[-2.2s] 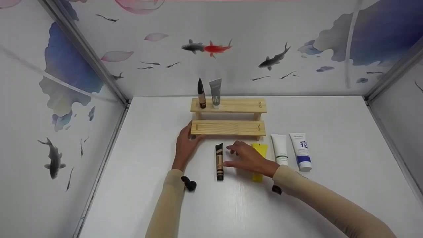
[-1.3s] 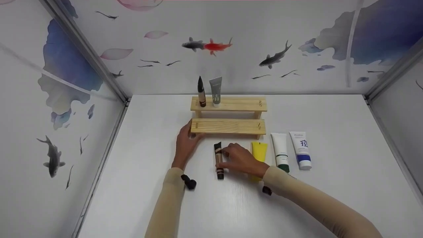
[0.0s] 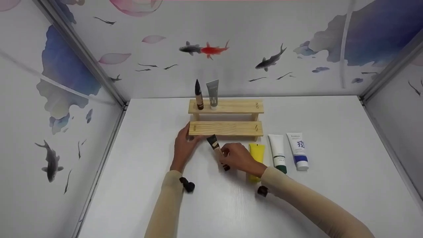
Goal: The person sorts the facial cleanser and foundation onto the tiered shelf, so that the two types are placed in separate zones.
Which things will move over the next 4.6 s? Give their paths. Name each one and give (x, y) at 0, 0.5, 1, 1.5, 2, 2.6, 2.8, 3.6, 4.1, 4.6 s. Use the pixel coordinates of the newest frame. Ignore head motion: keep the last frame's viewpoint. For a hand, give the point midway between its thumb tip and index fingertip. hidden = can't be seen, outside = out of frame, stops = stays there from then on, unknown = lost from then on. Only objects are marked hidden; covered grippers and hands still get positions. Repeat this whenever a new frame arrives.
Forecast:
black and beige foundation tube: (219, 153) (233, 143) (245, 136) (253, 126) (260, 118) (263, 109) (263, 106) (256, 99) (248, 96) (241, 96)
right hand: (223, 158) (235, 145) (247, 139) (256, 130) (261, 122) (265, 113) (264, 110) (258, 103) (249, 102) (242, 100)

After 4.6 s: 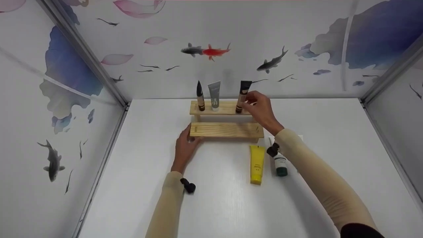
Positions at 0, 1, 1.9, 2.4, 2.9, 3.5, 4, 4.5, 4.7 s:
black and beige foundation tube: (242, 97) (234, 95) stops
right hand: (244, 102) (236, 99) (236, 100) (239, 104) (245, 111) (254, 117) (255, 124) (261, 134) (264, 136)

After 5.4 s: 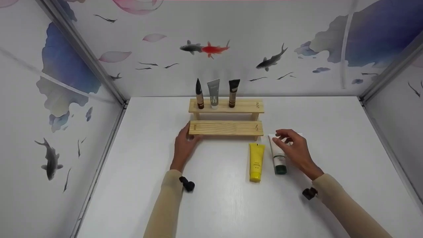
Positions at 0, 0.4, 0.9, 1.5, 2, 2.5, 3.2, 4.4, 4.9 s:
white and blue cleanser tube: (299, 146) (299, 146) (299, 146) (299, 146) (299, 146) (296, 148) (294, 146) (297, 138) (294, 132)
right hand: (277, 135) (285, 136) (296, 137) (303, 144) (304, 147) (301, 148) (300, 148) (304, 141) (303, 138)

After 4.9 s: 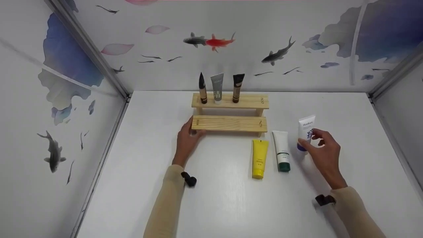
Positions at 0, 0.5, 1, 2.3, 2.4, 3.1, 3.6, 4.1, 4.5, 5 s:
white and blue cleanser tube: (305, 134) (292, 129) (274, 125) (237, 116) (233, 115) (218, 111) (214, 109) stops
right hand: (308, 136) (295, 130) (276, 128) (239, 117) (236, 117) (222, 112) (217, 112) (216, 112) (216, 112) (229, 116)

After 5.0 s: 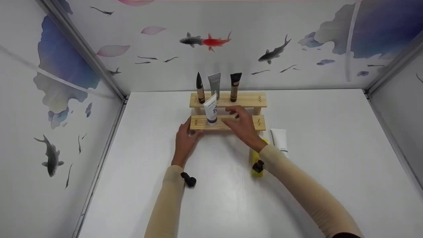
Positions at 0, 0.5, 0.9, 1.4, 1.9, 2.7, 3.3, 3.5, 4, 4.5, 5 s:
white tube with green cap: (280, 142) (280, 142) (280, 142) (280, 142) (280, 142) (280, 142) (280, 142) (280, 142) (287, 150) (285, 148) (287, 145)
right hand: (227, 115) (254, 115) (268, 116) (281, 118) (294, 125) (293, 142) (290, 146) (288, 146) (286, 145) (281, 146) (285, 144)

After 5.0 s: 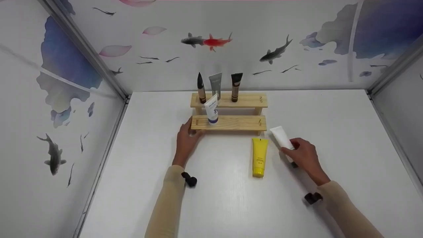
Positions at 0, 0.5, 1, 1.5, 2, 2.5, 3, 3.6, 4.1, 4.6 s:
white tube with green cap: (285, 145) (301, 135) (297, 129) (285, 122) (269, 119) (253, 117) (243, 114) (234, 112) stops
right hand: (286, 145) (301, 134) (299, 129) (286, 122) (271, 118) (254, 117) (246, 114) (238, 110) (234, 110) (233, 111)

